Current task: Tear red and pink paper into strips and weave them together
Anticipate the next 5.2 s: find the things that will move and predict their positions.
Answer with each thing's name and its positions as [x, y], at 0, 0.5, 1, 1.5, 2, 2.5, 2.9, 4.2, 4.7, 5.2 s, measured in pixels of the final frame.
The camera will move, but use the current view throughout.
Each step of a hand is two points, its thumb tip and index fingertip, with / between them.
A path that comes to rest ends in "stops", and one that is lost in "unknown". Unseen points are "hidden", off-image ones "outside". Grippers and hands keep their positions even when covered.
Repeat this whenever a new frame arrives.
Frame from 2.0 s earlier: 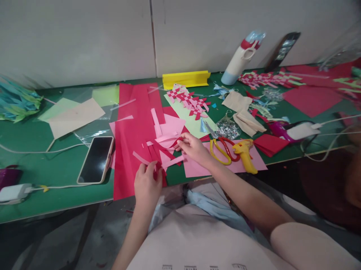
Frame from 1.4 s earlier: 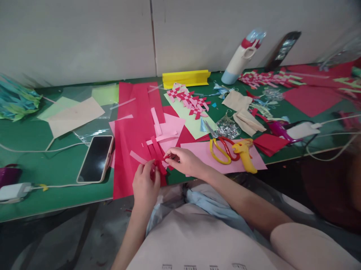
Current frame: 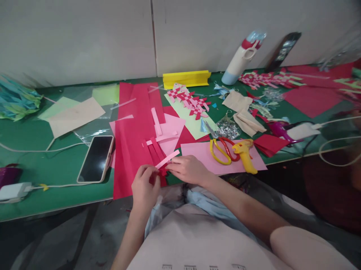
left hand: [155, 175]/[158, 172] [156, 170]/[158, 167] [161, 171]/[162, 166] [144, 174]/[148, 166] [148, 177]/[144, 170] [148, 178]/[145, 171] [147, 177]/[144, 170] [156, 171]/[156, 171] stops
right hand: [171, 169]/[168, 169] [170, 161]/[171, 161] [168, 155]/[169, 153] [167, 172]/[169, 167] [177, 165]/[176, 161] [176, 163]/[176, 161] [176, 165]/[175, 161] [163, 157]/[160, 156] [170, 164]/[166, 160] [169, 167]/[162, 163]

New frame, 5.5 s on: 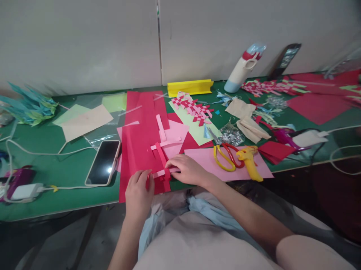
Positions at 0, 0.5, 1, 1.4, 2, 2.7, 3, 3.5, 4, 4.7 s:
left hand: [151, 175]/[151, 172] [154, 184]/[155, 180] [160, 186]/[162, 179] [160, 182]/[161, 175] [160, 176]/[161, 174] [160, 176]/[161, 174] [160, 177]/[160, 174] [159, 176]/[159, 173] [159, 177]/[160, 173] [161, 179]/[161, 175]
right hand: [174, 171]/[168, 170] [175, 171]/[169, 167] [175, 172]/[168, 169] [176, 170]/[172, 169] [172, 178]/[173, 169] [176, 155]/[174, 162] [169, 169]/[167, 166] [169, 181]/[166, 171] [165, 160]/[165, 161] [169, 164]/[167, 165]

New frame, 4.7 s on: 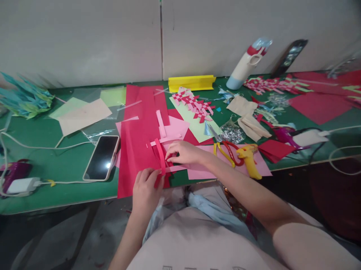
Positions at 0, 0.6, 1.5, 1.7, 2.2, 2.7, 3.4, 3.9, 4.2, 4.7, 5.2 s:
pink paper strip: [169, 170] [167, 170] [167, 166] [167, 165] [165, 165] [165, 166] [169, 165] [170, 164] [172, 161] stops
left hand: [161, 175]/[160, 171] [151, 176]/[152, 169] [155, 175]/[162, 169] [159, 177]/[165, 172] [165, 184]/[174, 176] [166, 183]/[174, 176] [165, 171]/[167, 167] [162, 175]/[170, 167] [165, 174]/[172, 168] stops
right hand: [168, 160]/[167, 161] [169, 161]/[167, 162] [169, 179]/[167, 169] [171, 176]/[169, 170] [171, 168]/[176, 169] [170, 165]/[179, 170] [173, 163]/[178, 170] [175, 165]/[181, 170] [182, 156]/[181, 153] [179, 155]/[181, 154] [179, 153]/[179, 155]

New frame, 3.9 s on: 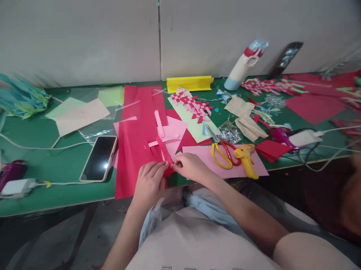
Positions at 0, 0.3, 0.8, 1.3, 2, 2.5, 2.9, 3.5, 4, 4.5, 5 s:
left hand: [160, 176]/[168, 167] [163, 175]/[170, 168] [162, 174]/[169, 170] [163, 174]/[169, 171] [162, 175]/[169, 173] [163, 175]/[169, 173] [162, 175]/[168, 174] [159, 174]/[163, 162] [158, 176]/[165, 165] [160, 175]/[164, 168] [159, 174]/[163, 162]
right hand: [173, 165]/[179, 171] [180, 156]/[179, 153] [177, 156]/[179, 155] [177, 154]/[177, 155] [177, 156]/[177, 155] [176, 156]/[179, 157] [180, 157]/[179, 160] [175, 160]/[173, 163] [164, 158]/[165, 159] [162, 163]/[162, 161] [175, 152]/[174, 153]

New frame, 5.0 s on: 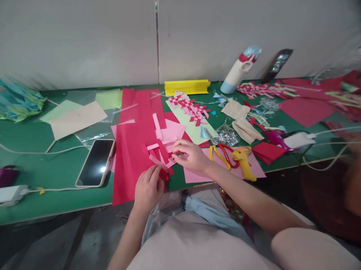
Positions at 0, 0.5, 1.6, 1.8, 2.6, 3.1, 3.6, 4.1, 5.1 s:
pink paper strip: [167, 166] [168, 165] [163, 168] [163, 167] [160, 163] [160, 159] [160, 156] [160, 152] [158, 149]
left hand: [158, 177]/[162, 166] [156, 179]/[164, 168] [169, 192]/[177, 181] [169, 192]/[176, 181] [149, 185]/[155, 176] [147, 166]/[145, 165] [147, 163]/[147, 162] [146, 159]/[146, 157] [143, 155]/[143, 147]
right hand: [174, 155]/[173, 156] [176, 171]/[183, 171] [171, 162]/[172, 162] [171, 161]/[172, 161] [172, 157]/[170, 157] [170, 153]/[170, 152] [168, 147]/[165, 144] [171, 155]/[165, 144] [164, 165]/[166, 158]

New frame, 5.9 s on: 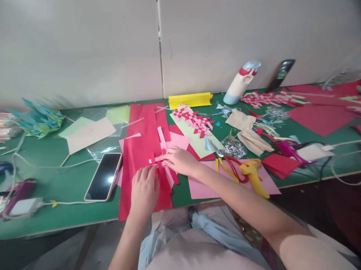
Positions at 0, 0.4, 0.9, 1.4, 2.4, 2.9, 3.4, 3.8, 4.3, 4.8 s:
left hand: [155, 176]/[157, 166] [152, 180]/[153, 172] [152, 181]/[153, 173] [159, 180]/[163, 171] [157, 182]/[161, 173] [155, 182]/[157, 174] [162, 186]/[165, 176] [172, 193]/[176, 180] [171, 194]/[174, 183] [172, 189]/[172, 176]
right hand: [164, 161]/[163, 162] [160, 152]/[152, 152] [164, 154]/[156, 154] [167, 154]/[164, 153] [159, 155]/[158, 160] [159, 161]/[160, 163] [169, 163]/[170, 164] [178, 170]/[176, 164] [177, 163]/[176, 164] [178, 166]/[180, 168]

